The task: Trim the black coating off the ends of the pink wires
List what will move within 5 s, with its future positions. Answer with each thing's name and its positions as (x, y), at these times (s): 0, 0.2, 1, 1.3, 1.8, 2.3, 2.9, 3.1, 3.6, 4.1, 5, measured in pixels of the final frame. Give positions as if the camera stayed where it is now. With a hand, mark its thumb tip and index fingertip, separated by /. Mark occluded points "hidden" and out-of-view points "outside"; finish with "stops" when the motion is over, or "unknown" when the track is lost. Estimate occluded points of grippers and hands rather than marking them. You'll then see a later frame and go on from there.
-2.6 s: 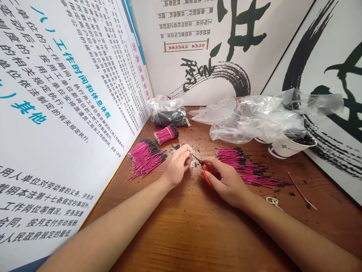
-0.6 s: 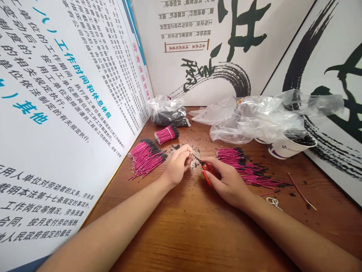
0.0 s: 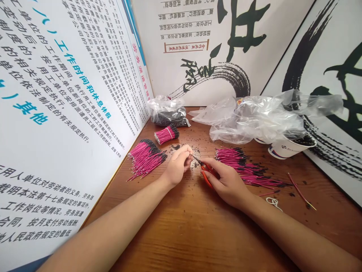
red-handled scissors: (204, 168) (203, 168) (204, 167) (204, 168) (207, 166) (208, 165) (212, 163) (214, 163) (213, 163) (211, 164) (206, 166)
pink wire with black tip: (191, 154) (190, 154) (191, 152) (191, 153) (192, 151) (193, 150) (196, 155) (200, 159) (190, 152) (193, 153) (192, 150)
left hand: (192, 153)/(191, 158) (191, 153)/(190, 157) (191, 152)/(189, 159) (191, 152)/(191, 158) (192, 152)/(189, 159) (197, 151)/(195, 153) (200, 156)/(202, 158) (205, 160)/(206, 163) (191, 151)/(192, 154) (194, 153)/(195, 156) (192, 152)/(193, 153)
right hand: (204, 171)/(197, 164) (204, 171)/(197, 163) (205, 170)/(199, 162) (204, 172)/(198, 163) (206, 169)/(201, 161) (207, 168)/(202, 161) (209, 165)/(207, 156) (210, 164)/(209, 154) (209, 163)/(208, 153) (208, 165)/(206, 156) (206, 170)/(203, 162)

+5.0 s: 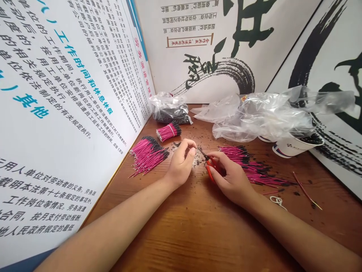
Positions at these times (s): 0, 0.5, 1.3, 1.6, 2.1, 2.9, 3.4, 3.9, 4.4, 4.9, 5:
red-handled scissors: (209, 164) (209, 164) (209, 164) (209, 164) (209, 164) (209, 164) (213, 163) (212, 164) (243, 150) (230, 155) (229, 156)
pink wire with black tip: (195, 147) (195, 148) (195, 148) (196, 148) (196, 148) (196, 148) (196, 147) (161, 145) hidden hidden hidden
pink wire with black tip: hidden hidden hidden hidden hidden hidden hidden hidden (223, 159) (216, 162) (215, 161)
left hand: (194, 149)/(196, 150) (195, 148)/(197, 151) (194, 148)/(196, 152) (196, 149)/(197, 152) (195, 148)/(197, 153) (195, 148)/(198, 153) (197, 147)/(198, 152) (162, 144)/(160, 146) (221, 169)/(220, 167) (213, 162)/(215, 165) (211, 161)/(212, 164)
right hand: (209, 167)/(206, 160) (209, 167)/(205, 160) (208, 166)/(205, 159) (209, 167)/(204, 160) (209, 167)/(205, 160) (208, 168)/(204, 160) (211, 165)/(208, 157) (210, 167)/(207, 158) (239, 150)/(242, 142) (226, 154)/(228, 147) (225, 155)/(226, 147)

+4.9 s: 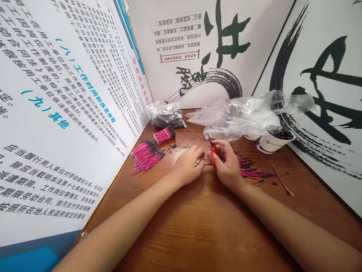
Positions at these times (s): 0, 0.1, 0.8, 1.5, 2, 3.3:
red-handled scissors: (213, 152) (212, 152) (210, 153) (200, 160) (198, 162) (197, 162)
pink wire with black tip: (204, 159) (203, 158) (187, 155) (196, 158) (183, 150) (185, 150)
left hand: (202, 159)/(203, 162) (199, 158)/(200, 161) (187, 155)/(186, 161) (195, 163)/(196, 168) (183, 150)/(185, 153) (184, 151)/(187, 153)
right hand: (210, 151)/(211, 145) (209, 152)/(210, 146) (205, 152)/(208, 146) (197, 161)/(197, 155) (198, 164)/(195, 157) (198, 164)/(194, 158)

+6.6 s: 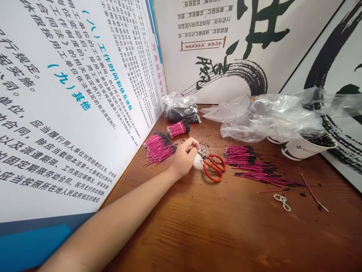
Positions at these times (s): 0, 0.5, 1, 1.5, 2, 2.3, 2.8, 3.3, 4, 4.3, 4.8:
left hand: (196, 150)/(197, 151) (196, 150)/(197, 151) (197, 149)/(198, 152) (195, 150)/(193, 146) (199, 150)/(204, 155) (199, 148)/(204, 153) (199, 146)/(199, 150) stops

